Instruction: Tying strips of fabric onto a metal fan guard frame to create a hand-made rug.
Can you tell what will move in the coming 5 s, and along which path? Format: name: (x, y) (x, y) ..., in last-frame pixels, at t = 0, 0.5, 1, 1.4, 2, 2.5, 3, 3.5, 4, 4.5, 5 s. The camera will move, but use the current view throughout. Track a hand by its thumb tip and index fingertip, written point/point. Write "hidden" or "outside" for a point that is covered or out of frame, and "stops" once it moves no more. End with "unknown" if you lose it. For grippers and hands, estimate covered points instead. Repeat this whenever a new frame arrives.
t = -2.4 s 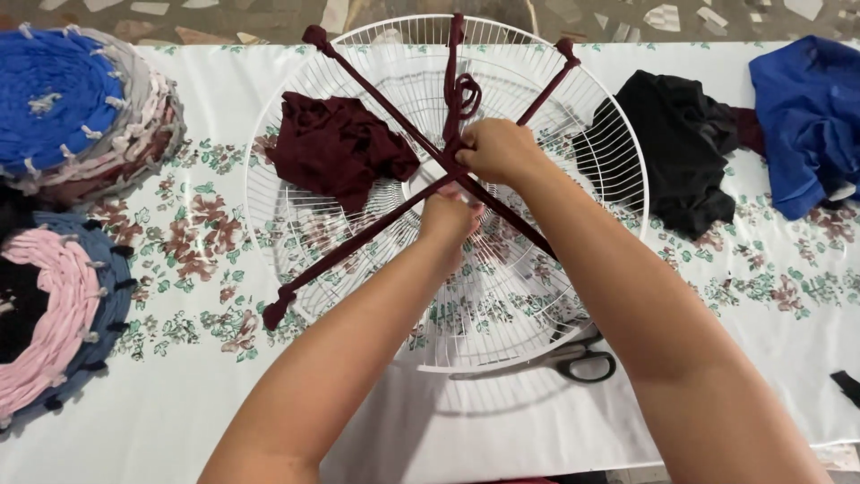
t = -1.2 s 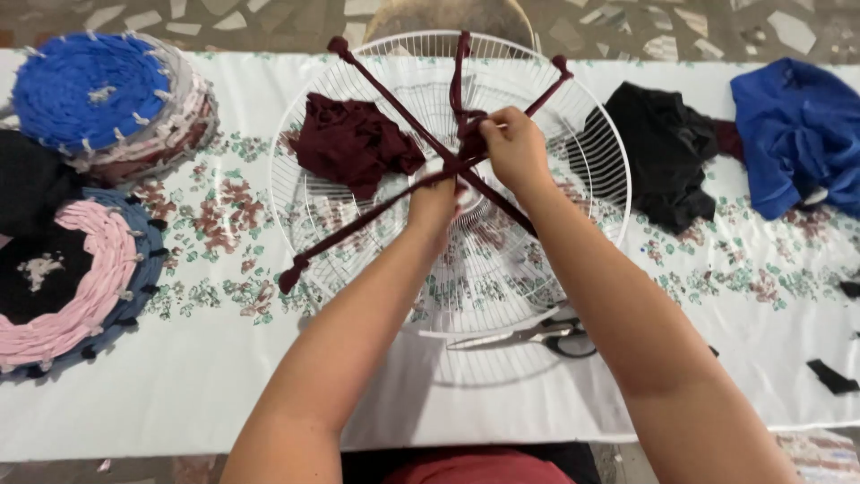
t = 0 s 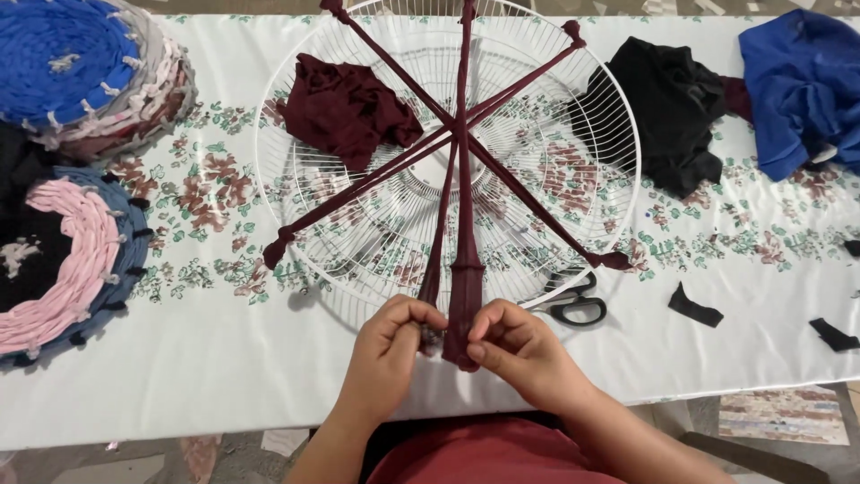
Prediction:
long maroon fabric strip: (461, 181) (452, 179) (459, 174) (469, 166) (482, 163) (475, 175) (476, 178) (477, 179) (480, 180) (475, 176) (470, 176)
left hand: (415, 331)/(440, 329) (446, 323)/(444, 344) (445, 326)/(443, 349) (444, 352)/(453, 343) (465, 302)/(468, 301) (432, 326)/(431, 318) (426, 316)/(434, 305) (480, 313)/(479, 303) (484, 312)/(483, 305) (470, 313)/(485, 304) (487, 320)/(483, 307)
right hand: (473, 353)/(476, 339) (457, 376)/(450, 373) (470, 197)/(455, 211) (482, 292)/(465, 297) (524, 289)/(506, 316) (493, 322)/(474, 342) (499, 323)/(480, 335) (509, 320)/(508, 345) (509, 329)/(513, 344) (494, 333)/(500, 344) (487, 339)/(511, 355)

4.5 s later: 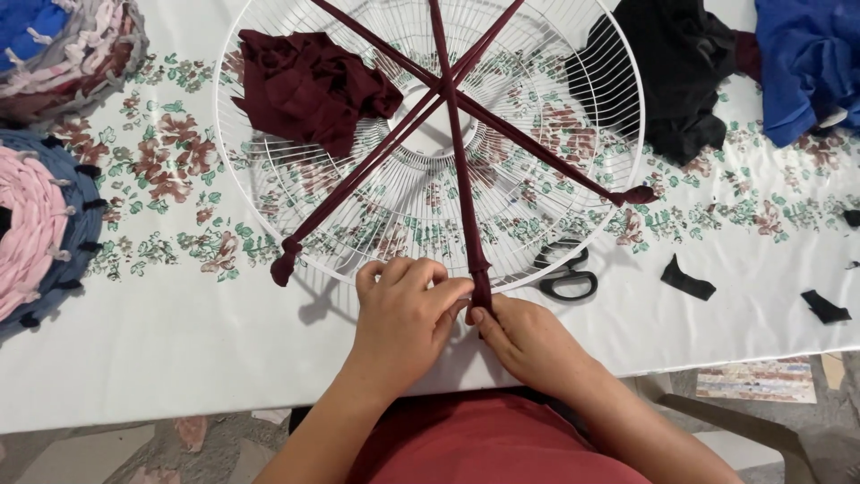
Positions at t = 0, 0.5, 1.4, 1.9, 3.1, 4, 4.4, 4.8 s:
long maroon fabric strip: (460, 148) (455, 147) (441, 145) (433, 145) stops
left hand: (452, 299)/(468, 289) (470, 307)/(466, 293) (446, 288)/(442, 299) (434, 307)/(426, 298) (423, 281)/(420, 283) (425, 304)/(406, 255) (424, 296)/(407, 255) (430, 284)/(412, 259)
right hand: (478, 319)/(483, 329) (470, 322)/(494, 338) (465, 284)/(460, 281) (440, 292)/(436, 290) (433, 290)/(427, 290) (441, 289)/(432, 284) (457, 284)/(435, 274) (443, 292)/(435, 283)

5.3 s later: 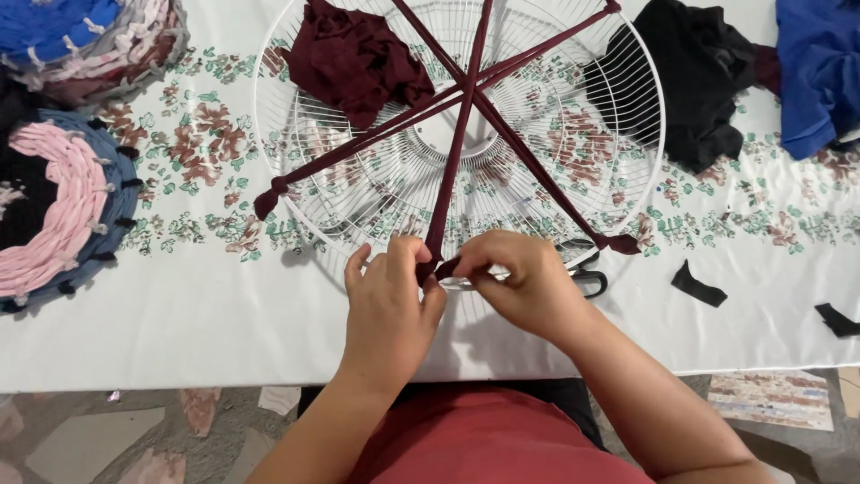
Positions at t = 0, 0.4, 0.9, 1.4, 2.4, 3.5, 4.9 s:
long maroon fabric strip: (457, 142) (466, 140) (475, 145) (475, 144) (465, 145) stops
left hand: (430, 282)/(426, 259) (434, 286)/(435, 263) (443, 290)/(443, 270) (442, 291)/(442, 269) (439, 284)/(437, 281) (455, 291)/(448, 285) (456, 284)/(440, 283)
right hand: (474, 274)/(464, 277) (448, 267)/(445, 274) (445, 268)/(447, 210) (465, 276)/(448, 242) (455, 267)/(453, 270) (463, 284)/(461, 264) (480, 283)/(472, 275)

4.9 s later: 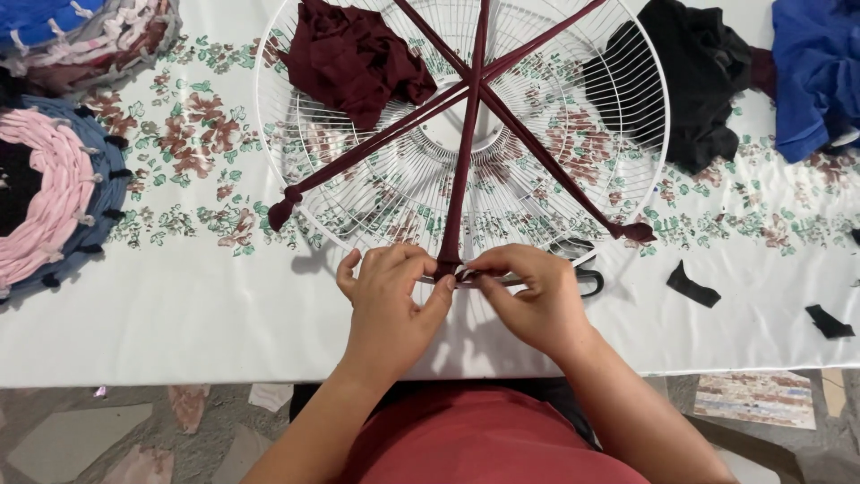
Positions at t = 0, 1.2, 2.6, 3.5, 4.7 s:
long maroon fabric strip: (466, 140) (483, 144) (476, 137) (460, 136) (471, 137)
left hand: (454, 279)/(438, 277) (455, 286)/(453, 285) (469, 290)/(453, 283) (452, 270)/(440, 261) (447, 305)/(423, 304)
right hand: (478, 278)/(471, 269) (466, 275)/(459, 275) (484, 271)/(481, 274) (490, 243)/(495, 257) (464, 284)/(472, 297)

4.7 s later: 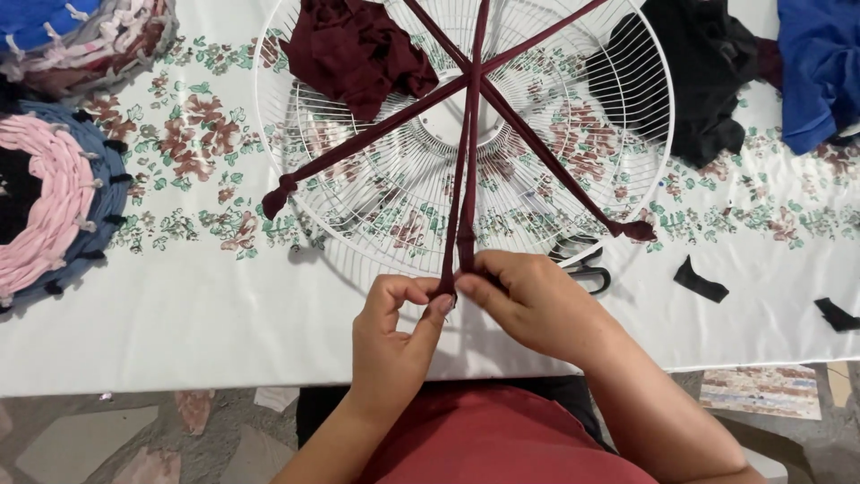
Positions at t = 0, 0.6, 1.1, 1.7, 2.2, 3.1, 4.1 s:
left hand: (447, 305)/(423, 304) (451, 297)/(459, 292) (468, 292)/(468, 289) (452, 289)/(461, 287) (467, 312)/(468, 314) (495, 316)/(474, 288) (473, 292)/(478, 304)
right hand: (464, 284)/(472, 296) (488, 252)/(491, 248) (487, 271)/(494, 277) (469, 267)/(472, 272) (493, 291)/(491, 307) (487, 335)/(479, 320) (501, 280)/(486, 262)

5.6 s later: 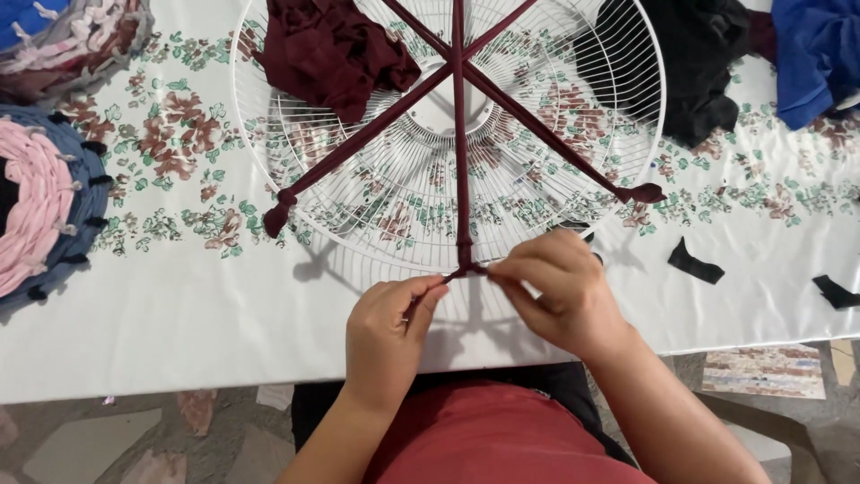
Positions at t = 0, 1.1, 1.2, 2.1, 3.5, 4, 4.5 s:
white wire fan guard: (449, 97) (449, 97) (449, 97) (449, 97) (449, 97) (452, 94) (465, 90)
long maroon fabric strip: (460, 121) (456, 131) (459, 129) (462, 130) (455, 124) (468, 121) (501, 106)
left hand: (442, 293)/(436, 281) (451, 305)/(446, 285) (445, 300)/(438, 286) (447, 301)/(451, 283) (452, 295)/(441, 270) (446, 289)/(457, 268) (492, 350)/(508, 339)
right hand: (498, 278)/(496, 274) (464, 297)/(449, 279) (457, 286)/(451, 277) (470, 266)/(461, 260) (510, 253)/(500, 233) (531, 258)/(512, 266) (517, 294)/(482, 268)

